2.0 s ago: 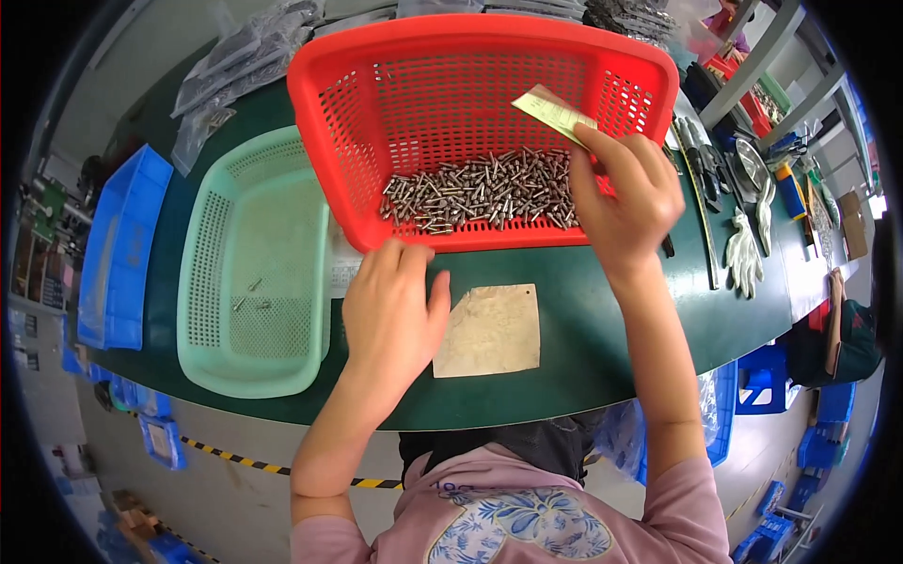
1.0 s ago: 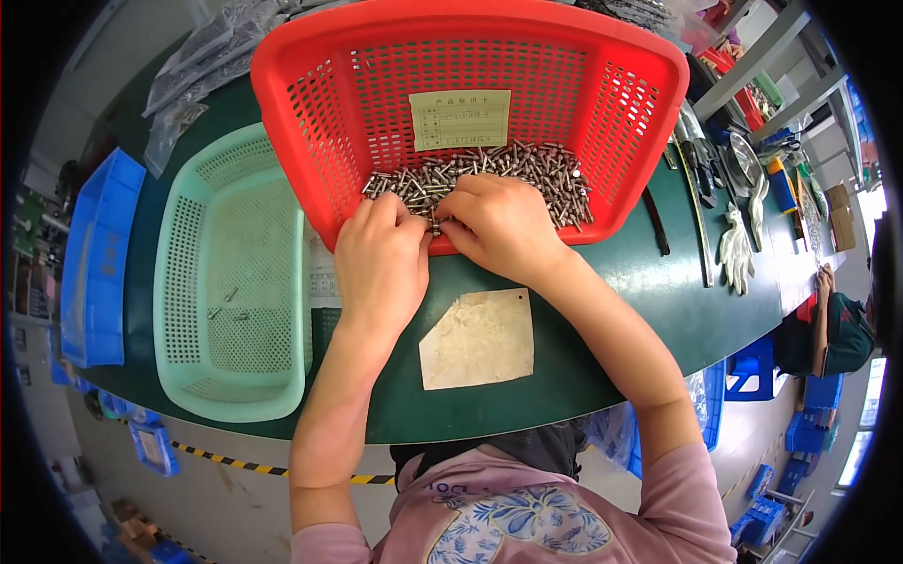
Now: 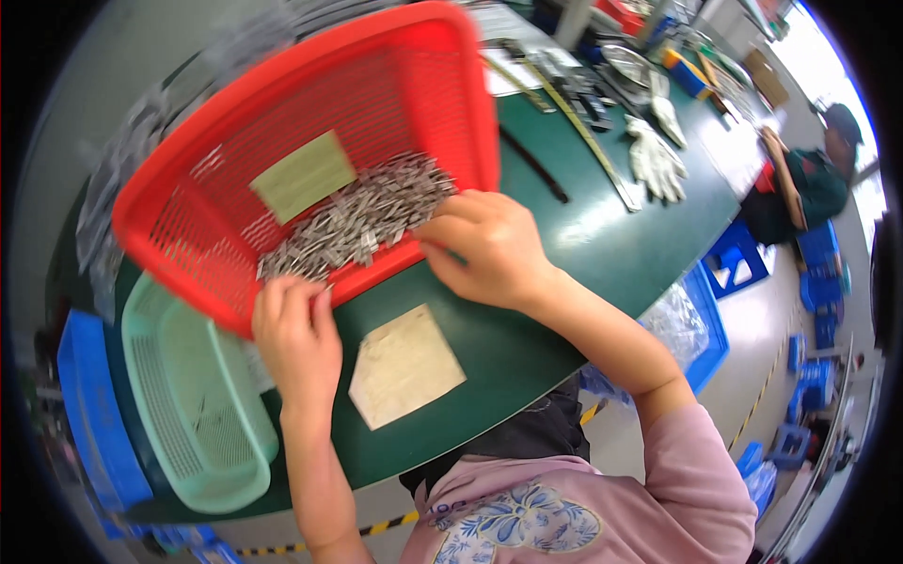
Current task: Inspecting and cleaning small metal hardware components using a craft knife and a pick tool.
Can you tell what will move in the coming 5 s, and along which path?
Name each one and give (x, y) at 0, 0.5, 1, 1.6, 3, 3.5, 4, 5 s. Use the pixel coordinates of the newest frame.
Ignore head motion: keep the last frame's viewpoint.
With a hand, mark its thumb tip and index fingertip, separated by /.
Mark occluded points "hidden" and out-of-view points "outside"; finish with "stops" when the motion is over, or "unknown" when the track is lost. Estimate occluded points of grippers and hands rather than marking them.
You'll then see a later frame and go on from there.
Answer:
black craft knife: (533, 164) (516, 158) (533, 217) hidden (460, 415) stops
left hand: (325, 294)/(320, 293) (381, 370)/(373, 363) (384, 381)/(374, 376) (399, 388)/(391, 384) (417, 415)/(423, 406) unknown
right hand: (440, 236)/(440, 234) (525, 188)/(530, 177) (522, 250)/(524, 243) (482, 385)/(479, 367) (498, 468)/(468, 412) stops

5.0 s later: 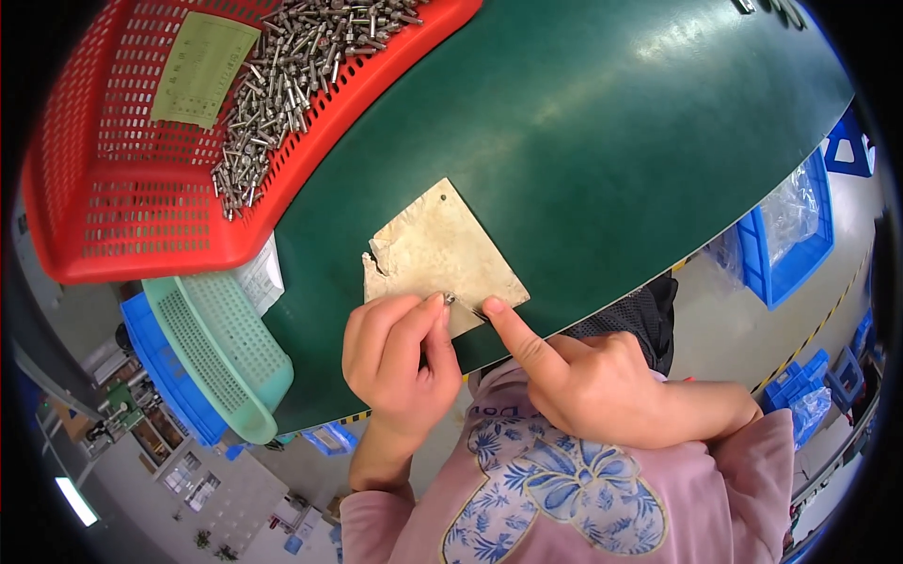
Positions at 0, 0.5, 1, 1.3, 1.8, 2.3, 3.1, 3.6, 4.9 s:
black craft knife: (480, 314) (479, 316) (478, 315) (478, 318) (481, 313) (476, 312) hidden hidden (475, 48)
small steel bolt: (449, 299) (444, 300) (445, 300) (446, 303) (447, 300) (442, 301) hidden hidden (303, 262)
left hand: (434, 307)/(436, 298) (431, 306)/(431, 300) (433, 306)/(435, 298) (433, 312)/(435, 304) (436, 311)/(436, 305) (434, 308)/(434, 306) (401, 303)/(380, 282) (407, 297)/(387, 281) (297, 266)/(288, 255)
right hand: (544, 375)/(497, 304) (545, 375)/(496, 303) (547, 372)/(493, 307) (556, 369)/(497, 306) (560, 366)/(501, 305) (556, 365)/(495, 304) (397, 288)/(422, 297) (404, 305)/(428, 311) (361, 229)/(358, 219)

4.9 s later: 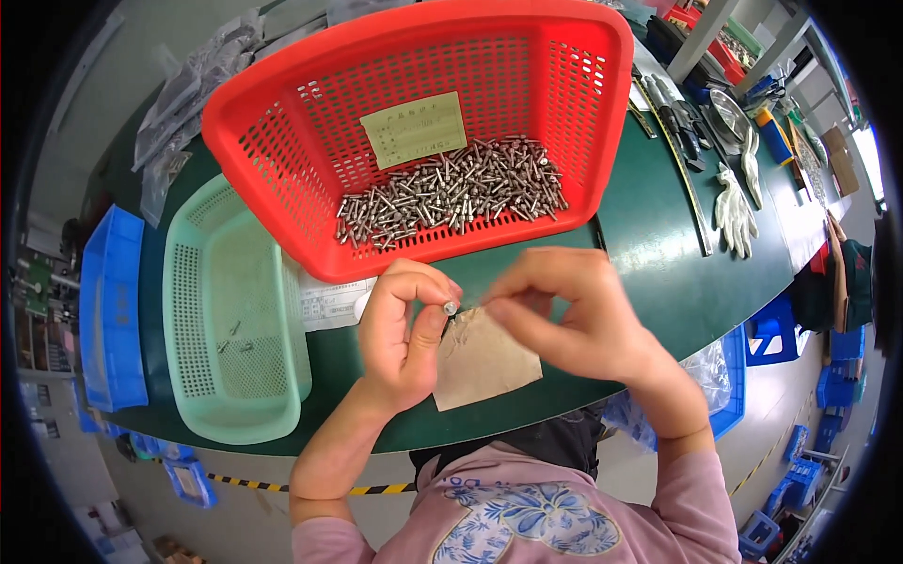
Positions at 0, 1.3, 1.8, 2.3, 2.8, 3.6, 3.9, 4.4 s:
small steel bolt: (451, 307) (470, 310) (465, 303) (467, 306) (465, 305) (464, 312) (454, 311) (458, 294)
left hand: (447, 308)/(440, 297) (457, 306)/(460, 293) (466, 316)/(457, 293) (465, 317)/(459, 286) (457, 314)/(457, 287) (456, 314)/(453, 300) (445, 315)/(438, 295) (444, 295)/(441, 282)
right hand: (504, 308)/(502, 301) (477, 308)/(475, 317) (476, 304)/(471, 318) (478, 307)/(468, 319) (477, 306)/(469, 320) (473, 309)/(459, 316) (473, 315)/(462, 320) (480, 303)/(467, 308)

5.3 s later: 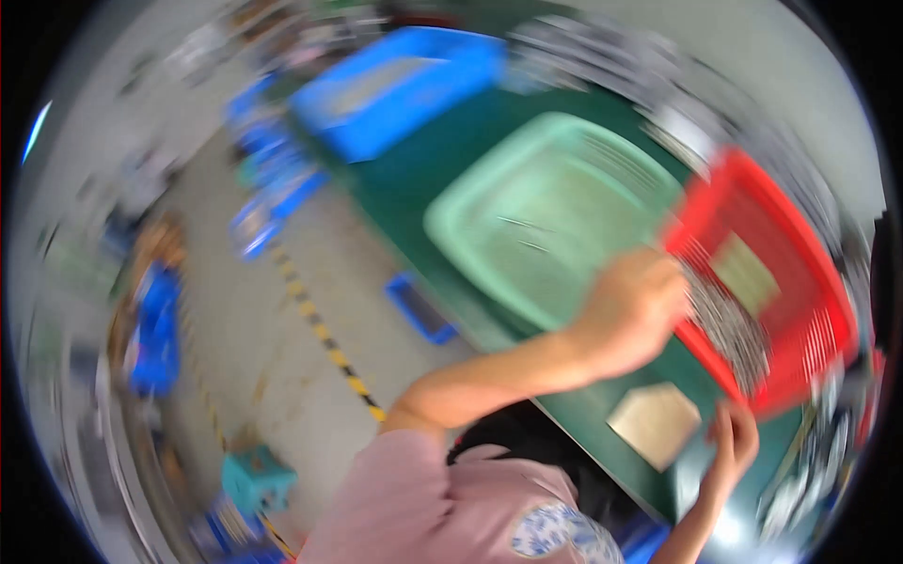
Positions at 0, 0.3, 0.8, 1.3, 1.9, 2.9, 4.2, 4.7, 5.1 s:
pair of small steel bolts: hidden hidden hidden (710, 321) hidden hidden (694, 395) (690, 398) (691, 403)
left hand: (684, 308)/(676, 304) (685, 312)/(687, 303) (695, 332)/(697, 324) (705, 322)/(704, 316) (687, 291)/(687, 290) (661, 340)/(660, 337) (688, 379)/(688, 394) (683, 387)/(680, 398) (681, 386)/(681, 400)
right hand: (722, 411)/(717, 409) (714, 415)/(716, 406) (712, 387)/(715, 384) (705, 385)/(707, 384) (697, 361)/(721, 347) (670, 368)/(683, 356) (686, 399)/(711, 388) stops

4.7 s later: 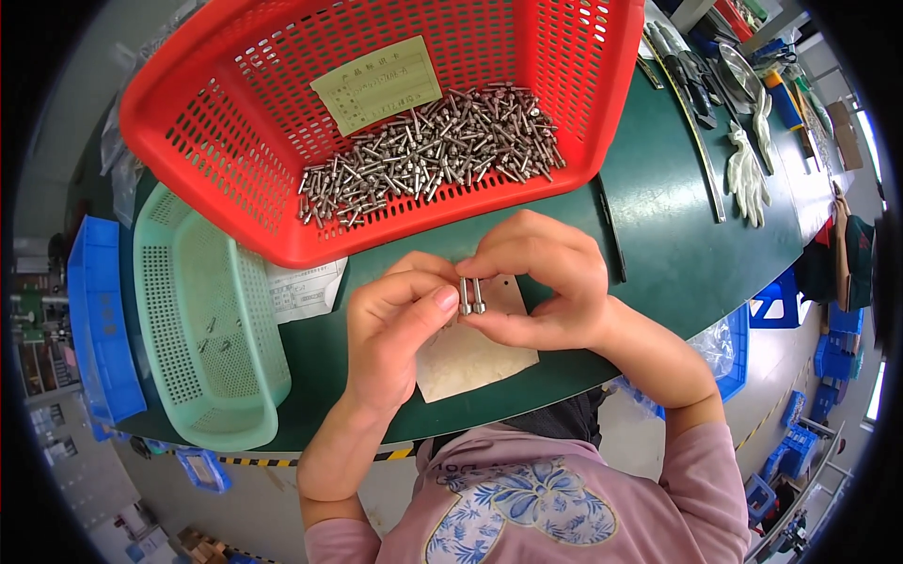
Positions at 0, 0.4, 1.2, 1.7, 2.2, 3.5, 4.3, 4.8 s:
left hand: (446, 296)/(462, 304) (441, 301)/(467, 305) (447, 301)/(462, 314) (437, 300)/(456, 318) (471, 323)/(470, 311) (465, 315)/(465, 316) (441, 301)/(487, 294) (435, 309)/(468, 299)

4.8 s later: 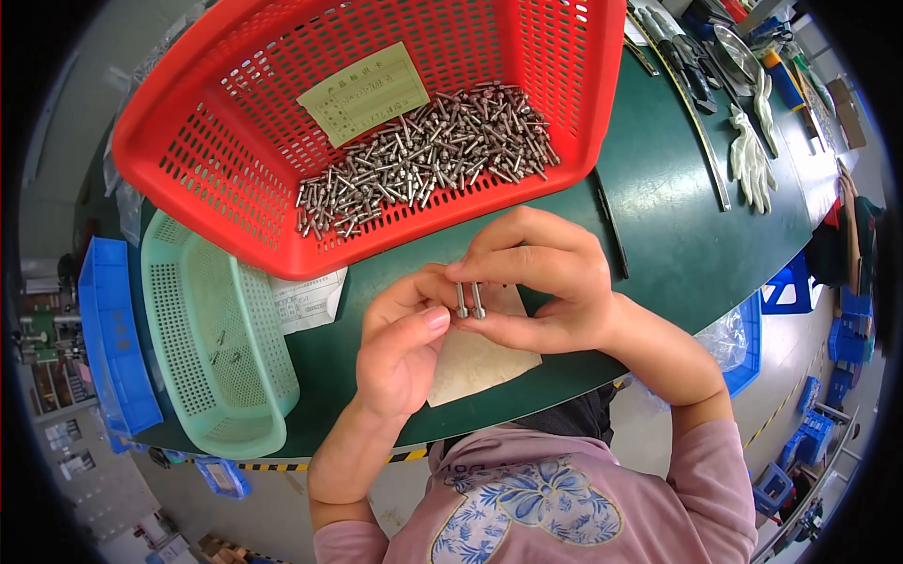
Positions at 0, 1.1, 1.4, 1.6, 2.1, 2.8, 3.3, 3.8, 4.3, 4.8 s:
pair of small steel bolts: (470, 300) (470, 293) (476, 293) (433, 306) (334, 336) (238, 363) stops
few small steel bolts: hidden hidden hidden hidden hidden hidden (394, 192) (404, 165) (416, 137) (446, 196)
left hand: (430, 316)/(463, 305) (455, 303)/(481, 302) (472, 298)/(491, 298) (273, 340)/(264, 337) (296, 334)/(281, 320) (391, 198)/(377, 176) (400, 197)/(388, 184) (379, 184)/(372, 184) (415, 146)/(405, 147) (449, 204)/(440, 198)
right hand: (471, 313)/(461, 267) (476, 308)/(466, 267) (487, 305)/(468, 241) (502, 297)/(489, 245) (491, 285)/(470, 267) (478, 294)/(465, 281) (479, 295)/(464, 279) (470, 272)/(456, 263) (473, 271)/(462, 260) (499, 213)/(498, 175)

